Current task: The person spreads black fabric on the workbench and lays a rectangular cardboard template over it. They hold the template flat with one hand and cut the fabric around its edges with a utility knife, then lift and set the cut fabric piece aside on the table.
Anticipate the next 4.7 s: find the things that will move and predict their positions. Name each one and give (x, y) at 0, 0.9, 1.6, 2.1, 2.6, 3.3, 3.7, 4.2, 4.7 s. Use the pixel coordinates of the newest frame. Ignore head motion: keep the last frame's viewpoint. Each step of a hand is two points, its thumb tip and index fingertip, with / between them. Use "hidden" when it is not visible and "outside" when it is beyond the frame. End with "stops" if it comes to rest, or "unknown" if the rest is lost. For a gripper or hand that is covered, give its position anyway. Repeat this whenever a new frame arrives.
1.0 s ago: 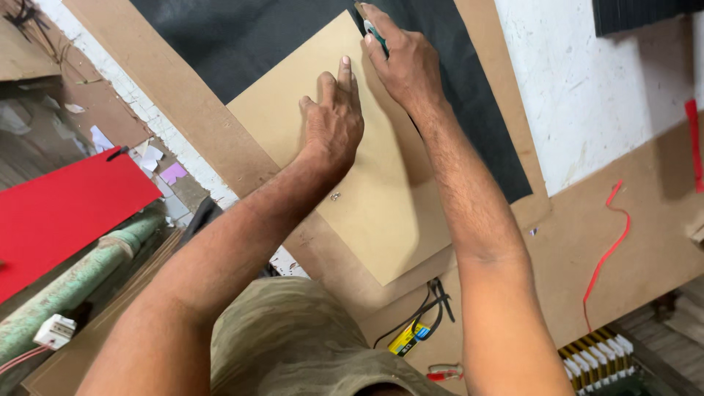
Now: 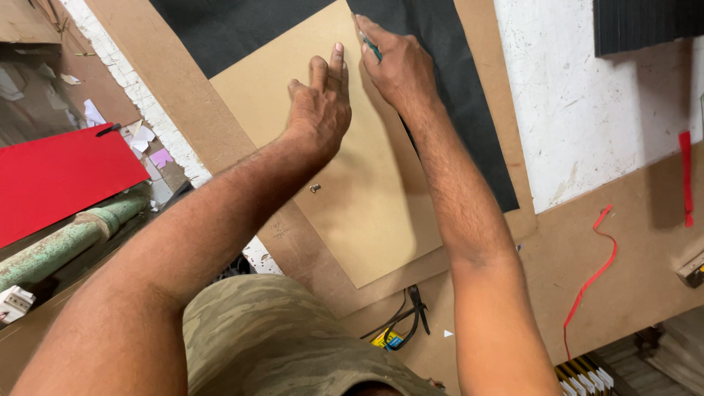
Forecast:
teal and red utility knife: (372, 48) (468, 265) (416, 318) (251, 196) (310, 22) (301, 22) (275, 55) (244, 97) (212, 138)
left hand: (311, 116)/(334, 70) (332, 159)/(346, 71) (327, 159)/(368, 117) (311, 99)/(357, 124) (297, 47)/(348, 101) (279, 67)/(347, 116) (285, 80)/(346, 125) (296, 84)/(354, 132) (250, 91)/(286, 47)
right hand: (364, 46)/(359, 15) (464, 256)/(466, 235) (408, 317)/(426, 305) (237, 192)/(259, 184) (302, 4)/(332, 13) (305, 0)/(337, 10) (217, 63)/(233, 66) (153, 94)/(185, 92) (352, 269)/(377, 303)

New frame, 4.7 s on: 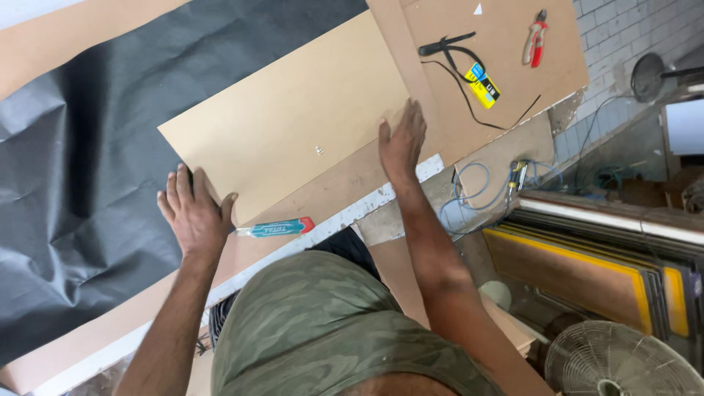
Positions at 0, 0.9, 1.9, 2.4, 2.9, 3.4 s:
rectangular black fabric piece: hidden (444, 50) outside outside outside outside
left hand: (236, 198)/(198, 170) (236, 199)/(196, 172) outside outside outside outside
right hand: (380, 115)/(411, 91) (529, 33)/(499, 19) outside outside outside (133, 245)/(134, 218)

